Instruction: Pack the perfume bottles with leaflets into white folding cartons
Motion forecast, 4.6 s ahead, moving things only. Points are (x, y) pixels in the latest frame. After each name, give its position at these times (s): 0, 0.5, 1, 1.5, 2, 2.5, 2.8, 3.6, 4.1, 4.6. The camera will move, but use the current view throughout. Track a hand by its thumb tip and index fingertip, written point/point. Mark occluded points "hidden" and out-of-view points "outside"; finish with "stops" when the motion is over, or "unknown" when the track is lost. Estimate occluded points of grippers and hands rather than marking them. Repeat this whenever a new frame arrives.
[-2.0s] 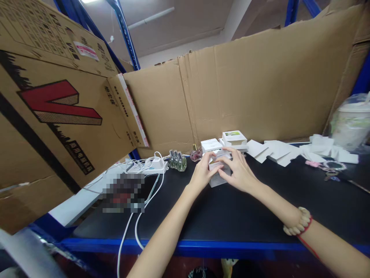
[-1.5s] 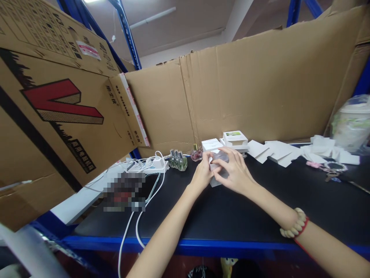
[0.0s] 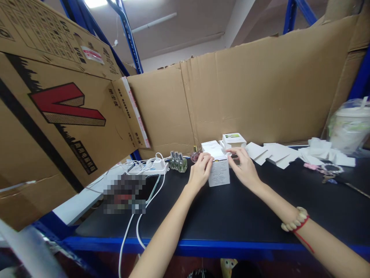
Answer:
left hand: (211, 159)/(215, 161) (213, 160)/(216, 161) (214, 161)/(218, 162) (215, 162)/(216, 162) (215, 160)/(214, 164) (214, 159)/(216, 158) (214, 160)/(215, 156) (224, 170)/(217, 156) (219, 163)/(206, 151) (227, 171)/(210, 153)
right hand: (229, 156)/(224, 153) (228, 160)/(219, 160) (226, 155)/(225, 146) (224, 157)/(222, 155) (221, 160)/(218, 159) (222, 158)/(218, 160) (221, 158)/(218, 160) (218, 167)/(219, 159) (219, 170)/(225, 168) (219, 183)/(213, 165)

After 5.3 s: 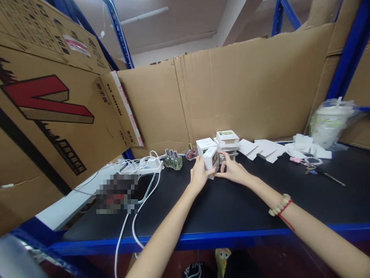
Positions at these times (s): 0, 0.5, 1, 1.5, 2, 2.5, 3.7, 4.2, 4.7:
white carton with green flower picture: (227, 138) (227, 138) (227, 138) (227, 138) (227, 138) (227, 138) (200, 144) (206, 143) (206, 143)
left hand: (214, 169)/(208, 156) (207, 164)/(195, 151) (207, 167)/(202, 166) (206, 167)/(206, 172) (213, 167)/(212, 179) (213, 167)/(212, 179) (196, 143)/(199, 147) (210, 150)/(209, 150) (210, 150)/(209, 150)
right hand: (214, 175)/(214, 152) (230, 150)/(228, 147) (241, 157)/(243, 150) (240, 158)/(238, 152) (244, 148)/(242, 142) (231, 146)/(233, 149) (217, 158)/(219, 145) (221, 152)/(221, 136) (220, 151)/(222, 135)

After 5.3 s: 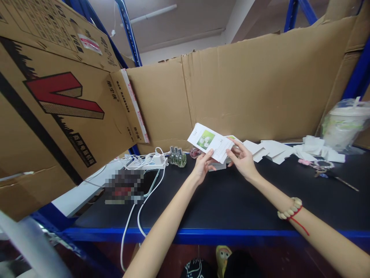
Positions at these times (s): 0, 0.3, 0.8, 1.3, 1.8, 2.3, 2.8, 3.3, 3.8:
white carton with green flower picture: (210, 143) (210, 143) (212, 144) (206, 147) (187, 147) (192, 154) (194, 154) (206, 166) (205, 166)
white folded paper insert: (253, 148) (253, 148) (253, 148) (253, 148) (253, 148) (253, 148) (253, 148) (254, 148) (259, 128)
left hand: (215, 149)/(216, 150) (218, 151)/(217, 152) (218, 151)/(218, 153) (215, 149)/(213, 148) (182, 145)/(184, 150) (194, 152)/(185, 155) (187, 149)/(177, 149) (200, 152)/(196, 146) (183, 148)/(195, 151)
right hand: (225, 150)/(225, 136) (226, 150)/(226, 139) (218, 162)/(225, 139) (215, 165)/(218, 148) (224, 156)/(220, 155) (246, 146)/(244, 143) (245, 154)/(245, 152) (243, 156)/(244, 154) (253, 142)/(253, 136)

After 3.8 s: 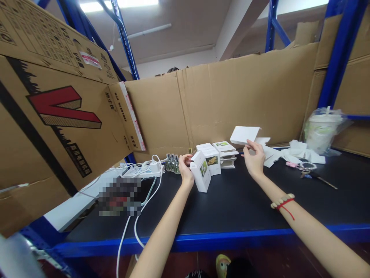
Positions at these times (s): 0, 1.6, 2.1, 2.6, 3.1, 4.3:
white carton with green flower picture: (201, 171) (214, 173) (205, 173) (202, 181) (189, 167) (192, 160)
white folded paper insert: (245, 136) (239, 157) (228, 168) (219, 171) (218, 174) (230, 167)
left hand: (179, 155)/(191, 158) (215, 169)/(218, 174) (202, 161)/(212, 161) (199, 164)/(206, 160) (173, 155)/(175, 154) (180, 152)/(182, 156)
right hand: (244, 147)/(243, 142) (249, 143)/(241, 149) (236, 154)/(238, 151) (220, 159)/(224, 157) (216, 164)/(226, 149) (240, 146)/(237, 149)

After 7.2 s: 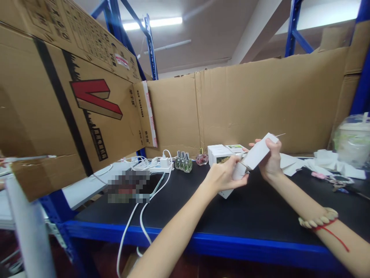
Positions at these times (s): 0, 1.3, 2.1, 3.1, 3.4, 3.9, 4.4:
white carton with green flower picture: (232, 178) (230, 172) (225, 164) (226, 164) (234, 150) (243, 156) (238, 162)
left hand: (246, 176)/(239, 162) (241, 173)/(234, 160) (215, 152)/(213, 146) (220, 155)/(215, 150) (230, 159)/(220, 144) (241, 177)/(226, 145) (233, 171)/(223, 143)

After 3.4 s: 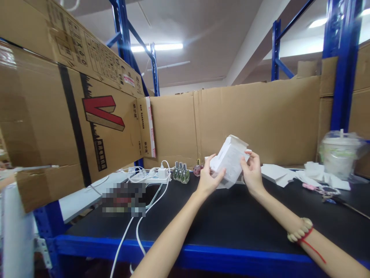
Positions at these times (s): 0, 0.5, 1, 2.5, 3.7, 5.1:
white carton with green flower picture: (229, 161) (237, 167) (233, 173) (216, 154) (213, 161) (213, 160)
left hand: (225, 169)/(216, 155) (236, 187)/(221, 156) (228, 181)/(219, 155) (213, 159)/(202, 157) (212, 159)/(212, 165) (215, 160)/(219, 173)
right hand: (240, 155)/(244, 154) (244, 155)/(241, 155) (227, 163)/(216, 162) (226, 164)/(222, 154) (223, 168)/(219, 160) (219, 176)/(218, 155)

